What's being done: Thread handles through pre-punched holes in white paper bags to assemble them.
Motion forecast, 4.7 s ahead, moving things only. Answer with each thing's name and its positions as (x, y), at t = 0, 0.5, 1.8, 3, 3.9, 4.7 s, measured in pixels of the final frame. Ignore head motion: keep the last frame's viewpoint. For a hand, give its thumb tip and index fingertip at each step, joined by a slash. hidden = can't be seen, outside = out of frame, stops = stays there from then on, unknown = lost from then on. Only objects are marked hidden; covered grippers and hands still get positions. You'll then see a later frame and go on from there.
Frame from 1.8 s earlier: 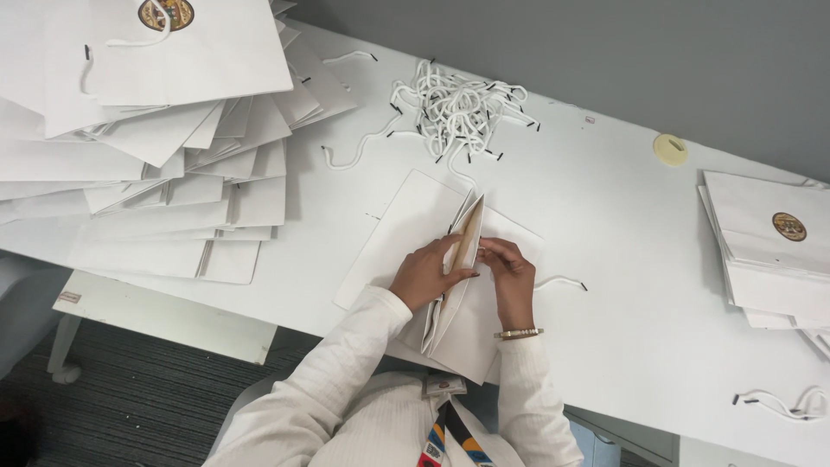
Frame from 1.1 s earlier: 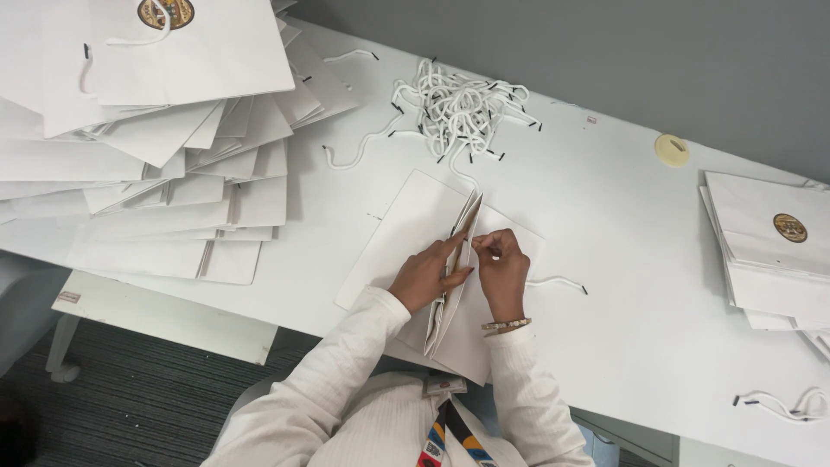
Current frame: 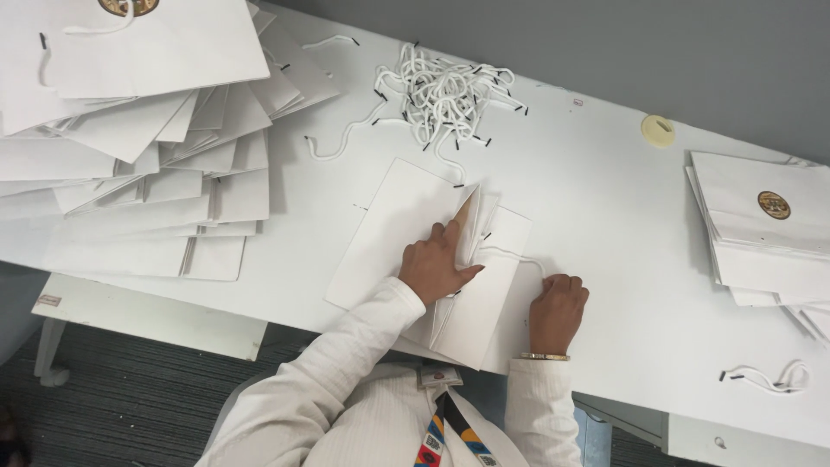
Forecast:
white cord handle with black tips: (516, 257) (496, 265) (477, 254) (467, 255) (470, 253) (476, 257)
left hand: (481, 267)/(449, 226) (461, 260)/(446, 233) (436, 232)/(429, 218) (445, 235)/(439, 239) stops
right hand: (548, 283)/(548, 283) (483, 295)/(486, 287) (440, 289)/(448, 287) (433, 293)/(441, 290) (433, 294)/(443, 286) (455, 295)/(460, 287)

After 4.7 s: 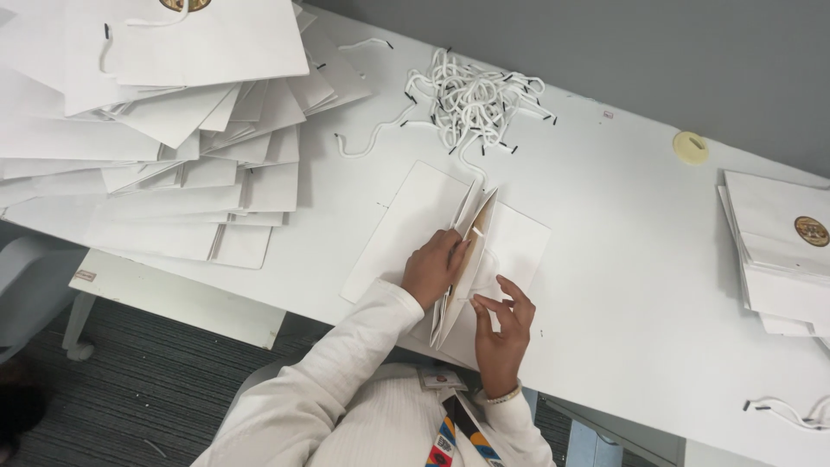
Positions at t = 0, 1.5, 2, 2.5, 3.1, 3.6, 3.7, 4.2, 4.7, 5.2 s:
white paper bag with round logo: (454, 263) (434, 270) outside (196, 26) stops
white cord handle with black tips: (494, 266) (477, 256) outside (238, 45) stops
white paper bag with round logo: (794, 239) (794, 239) (794, 239) (794, 239) (802, 229) outside (685, 210) (540, 277) (506, 289) (512, 282)
white cord handle with black tips: (464, 161) (464, 161) (464, 161) (464, 161) (464, 161) (464, 161) (464, 161) (464, 161) (475, 178) (518, 238)
left hand: (465, 244)/(458, 245) (369, 251)/(378, 232) outside (374, 211)/(379, 195) (416, 298)/(436, 285) (430, 285)/(443, 274) (427, 275)/(438, 260) (482, 193)/(483, 181) (471, 212)/(474, 200) (517, 309)/(523, 302)
right hand: (471, 304)/(477, 295) (542, 302)/(540, 297) (575, 315)/(574, 310) (688, 289)/(703, 282) (752, 285)/(758, 301) (797, 353)/(787, 352) (713, 354)/(706, 351) (550, 388)/(542, 374) (551, 363)/(541, 351) (539, 337)/(545, 328)

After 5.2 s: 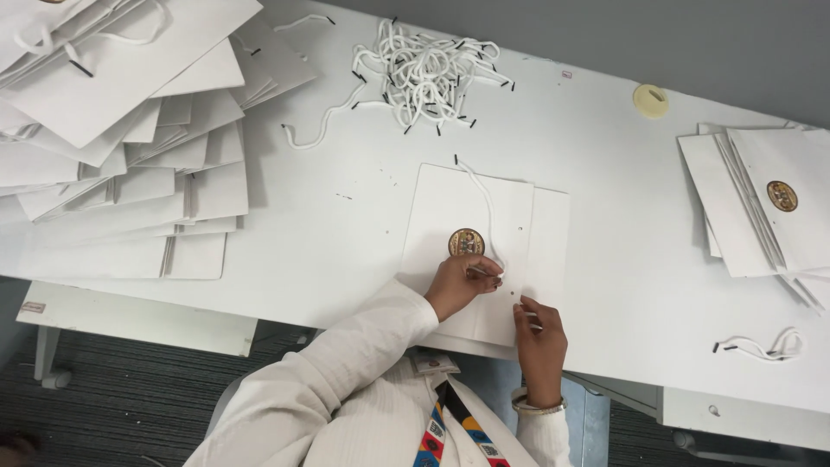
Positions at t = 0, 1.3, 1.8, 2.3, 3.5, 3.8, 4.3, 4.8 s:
white cord handle with black tips: (489, 211) (482, 222) (489, 240) (487, 255) (470, 275) (466, 276) stops
left hand: (495, 283)/(500, 275) (502, 290)/(494, 285) (489, 216)/(480, 211) (476, 190)/(477, 188) (487, 232)/(493, 227) (484, 224)/(491, 220) (483, 222)/(492, 220) (490, 235)/(494, 230)
right hand: (519, 309)/(524, 299) (517, 300)/(515, 290) (544, 277)/(543, 266) (509, 249)/(524, 237) (504, 253)/(511, 238) stops

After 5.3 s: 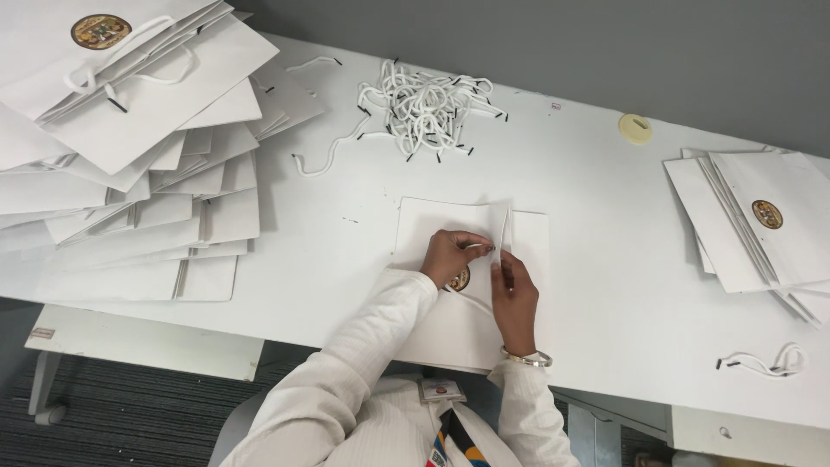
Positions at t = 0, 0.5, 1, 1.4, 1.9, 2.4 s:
left hand: (486, 250)/(489, 245) (489, 250)/(491, 244) (486, 247)/(484, 243) (483, 247)/(476, 245) (484, 249)/(465, 248) (482, 249)/(460, 248)

